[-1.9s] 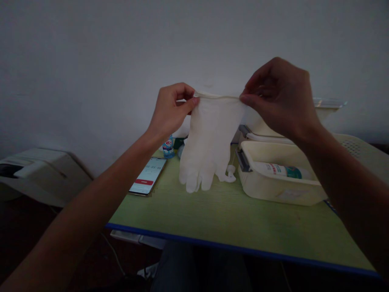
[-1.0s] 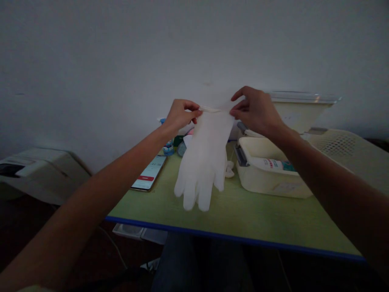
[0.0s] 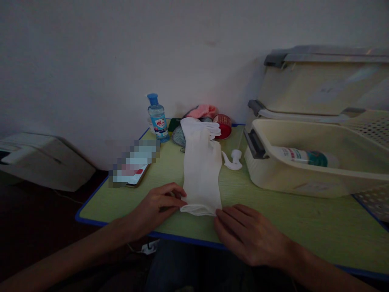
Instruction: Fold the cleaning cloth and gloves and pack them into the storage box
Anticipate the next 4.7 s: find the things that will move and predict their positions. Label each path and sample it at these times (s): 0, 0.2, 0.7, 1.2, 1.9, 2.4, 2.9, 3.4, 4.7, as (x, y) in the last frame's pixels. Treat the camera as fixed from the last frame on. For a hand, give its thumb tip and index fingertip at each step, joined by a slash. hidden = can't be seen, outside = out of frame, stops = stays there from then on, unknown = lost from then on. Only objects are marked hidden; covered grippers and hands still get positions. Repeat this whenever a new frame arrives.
long white rubber glove: (202, 170) (202, 173) (200, 180) (199, 182) (199, 183) (198, 188) (197, 187) (199, 187) (196, 189)
left hand: (182, 202)/(188, 209) (178, 210)/(184, 219) (174, 231)/(184, 225) (176, 216)/(183, 221) (178, 229)/(178, 230) (187, 226)/(190, 219) (221, 257)/(241, 223) (214, 260)/(242, 224) (210, 253)/(233, 245)
right hand: (224, 226)/(215, 224) (222, 237)/(213, 235) (229, 235)/(218, 239) (234, 224)/(222, 231) (221, 239)/(220, 249) (222, 202)/(216, 209) (211, 166)/(208, 170) (217, 152)/(211, 151) (219, 151)/(210, 150)

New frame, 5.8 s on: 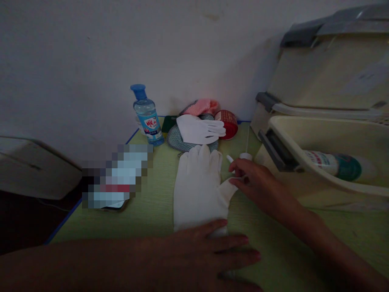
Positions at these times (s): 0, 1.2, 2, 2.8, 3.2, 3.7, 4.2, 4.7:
left hand: outside/(258, 290) outside (231, 267)/(233, 205) (231, 267)/(234, 207) (228, 267)/(235, 208) (232, 274)/(238, 212) outside/(241, 218) unknown
right hand: (233, 179)/(230, 175) (226, 170)/(224, 169) (234, 169)/(228, 167) (227, 169)/(226, 174) (230, 169)/(230, 174) (230, 168)/(229, 172) (231, 168)/(227, 169) (228, 159)/(223, 161)

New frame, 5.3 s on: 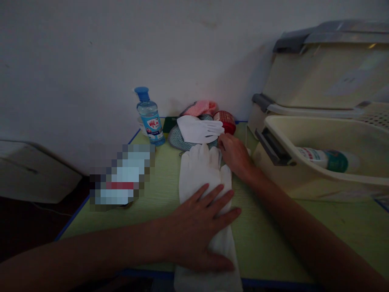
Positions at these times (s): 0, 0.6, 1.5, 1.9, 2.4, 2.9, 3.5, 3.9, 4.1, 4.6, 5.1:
right hand: (224, 143)/(217, 144) (221, 147)/(217, 148) (220, 153)/(217, 153) (220, 150)/(216, 152) (221, 147)/(214, 149) (222, 143)/(216, 142) (220, 148)/(214, 151) (214, 145)/(210, 144) (205, 144)/(206, 149) (207, 144)/(209, 141) (205, 145)/(207, 142)

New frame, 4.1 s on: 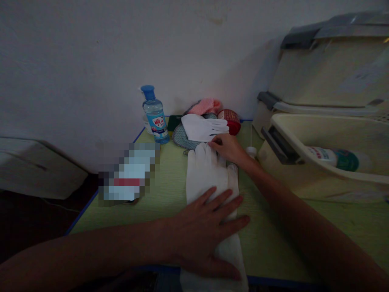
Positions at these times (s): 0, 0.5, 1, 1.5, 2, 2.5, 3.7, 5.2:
right hand: (210, 143)/(211, 147) (212, 143)/(214, 140) (210, 144)/(212, 141) (211, 145)/(212, 143) (210, 145)/(216, 142) (213, 143)/(216, 142) (216, 147)/(209, 149) (208, 144)/(205, 148)

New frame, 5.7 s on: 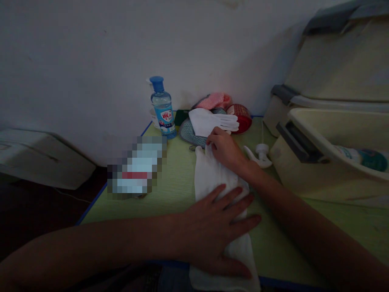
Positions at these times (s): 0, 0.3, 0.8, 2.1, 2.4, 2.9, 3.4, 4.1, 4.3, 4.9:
right hand: (215, 143)/(205, 145) (200, 150)/(198, 150) (202, 147)/(201, 148) (202, 147)/(198, 149) (202, 147)/(198, 148) (202, 159)/(190, 156) (198, 172)/(190, 157) (239, 168)/(231, 156) (240, 169)/(231, 157) (249, 163)/(241, 159)

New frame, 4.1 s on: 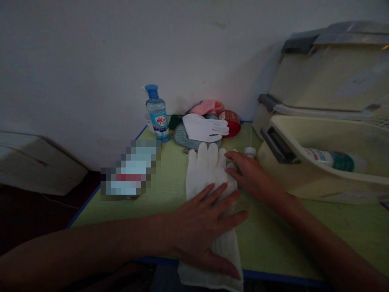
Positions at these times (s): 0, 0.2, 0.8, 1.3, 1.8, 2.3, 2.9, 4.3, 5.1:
left hand: (238, 288)/(248, 213) (239, 291)/(247, 214) (239, 289)/(245, 215) (238, 288)/(245, 213) (217, 196)/(227, 186) (222, 207)/(225, 177) (218, 192)/(221, 188) (220, 185)/(221, 187) (214, 181)/(214, 170)
right hand: (228, 170)/(221, 159) (229, 171)/(220, 160) (237, 165)/(230, 162) (242, 164)/(230, 154) (236, 167)/(230, 153) (222, 180)/(217, 163) (233, 174)/(230, 178) (230, 185)/(231, 190) (227, 188)/(232, 189)

